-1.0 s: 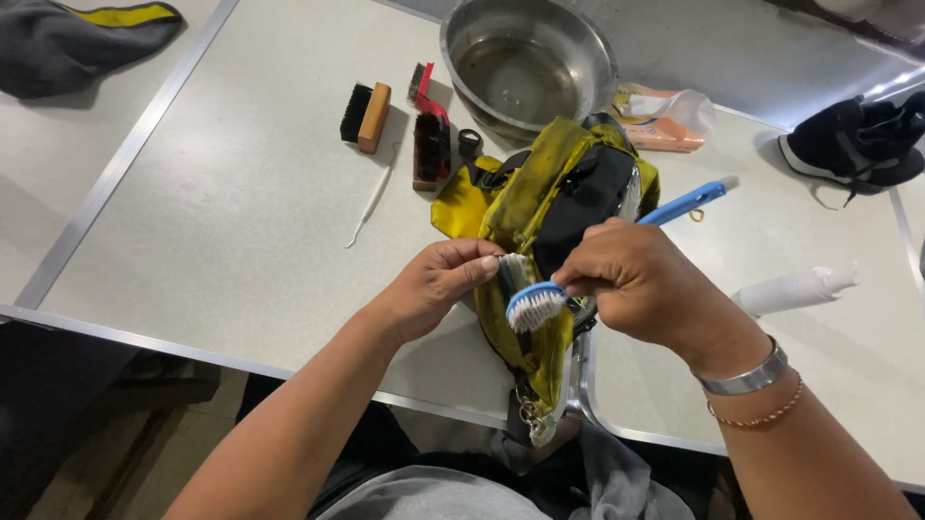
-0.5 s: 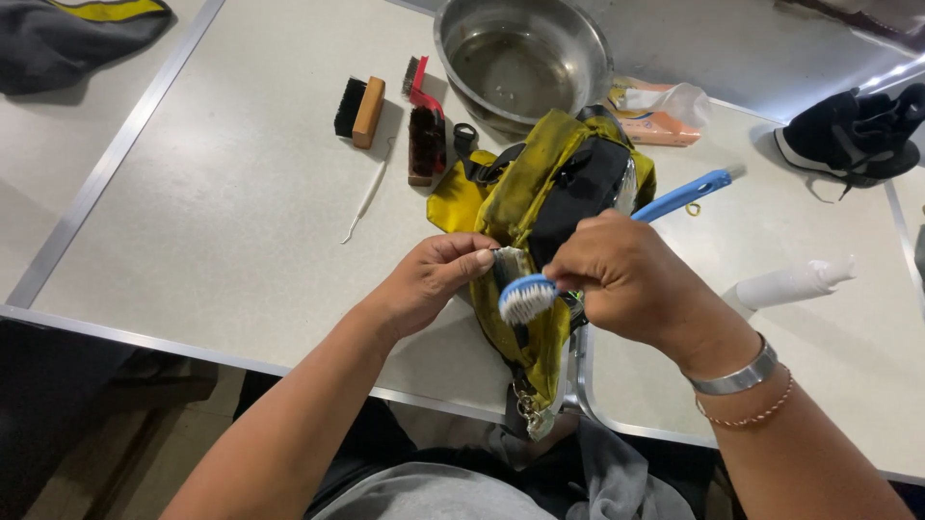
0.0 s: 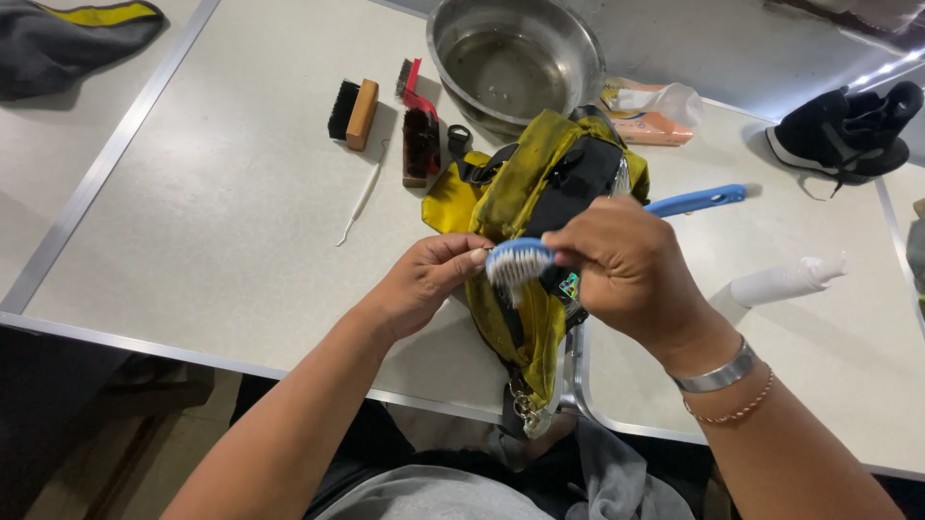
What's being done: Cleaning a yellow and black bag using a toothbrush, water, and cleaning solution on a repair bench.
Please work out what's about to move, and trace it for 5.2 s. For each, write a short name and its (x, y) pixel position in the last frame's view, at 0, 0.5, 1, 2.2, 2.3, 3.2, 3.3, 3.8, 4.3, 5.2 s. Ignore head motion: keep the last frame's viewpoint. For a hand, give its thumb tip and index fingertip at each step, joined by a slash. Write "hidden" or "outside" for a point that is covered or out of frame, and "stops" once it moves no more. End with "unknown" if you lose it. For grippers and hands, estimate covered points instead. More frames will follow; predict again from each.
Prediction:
blue long-handled brush: (624, 220) (628, 212) (621, 229) (627, 232) (633, 222) (631, 233) (627, 244) (632, 230) (681, 231) (697, 330)
right hand: (548, 240)/(547, 261) (555, 226)/(544, 239) (548, 266)/(554, 288) (548, 267)/(560, 294) (551, 229)/(542, 250) (553, 235)/(542, 255) (547, 272)/(548, 296) (546, 240)/(547, 268) (668, 225)/(657, 222) outside/(596, 501)

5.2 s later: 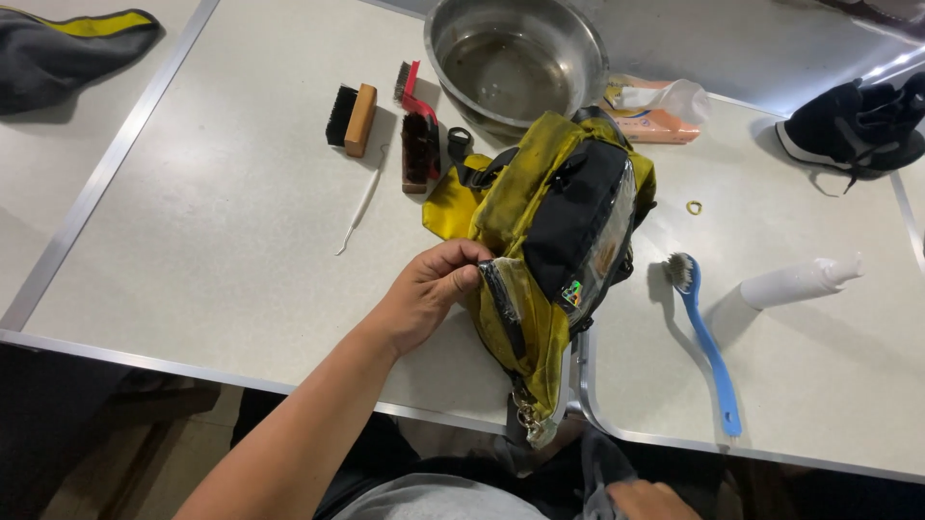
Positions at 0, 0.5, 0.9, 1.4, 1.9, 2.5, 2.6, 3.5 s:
blue long-handled brush: (704, 338) (704, 338) (704, 338) (704, 338) (704, 338) (714, 306) (695, 305) (577, 322)
yellow and black bag: (546, 231) (561, 210) (542, 231) (544, 229) (541, 224) stops
gray cloth: (607, 480) (492, 281) (492, 452) (503, 445) (603, 498) stops
left hand: (479, 270)/(491, 269) (486, 263)/(495, 270) (476, 269)/(486, 263) (475, 269)/(484, 266) (486, 279)/(493, 264) (488, 285)/(495, 263) (488, 287)/(496, 265) (485, 277)/(496, 268)
right hand: outside/(603, 509) (537, 296)/(509, 252) (548, 431)/(493, 423) (565, 467)/(570, 462) unknown

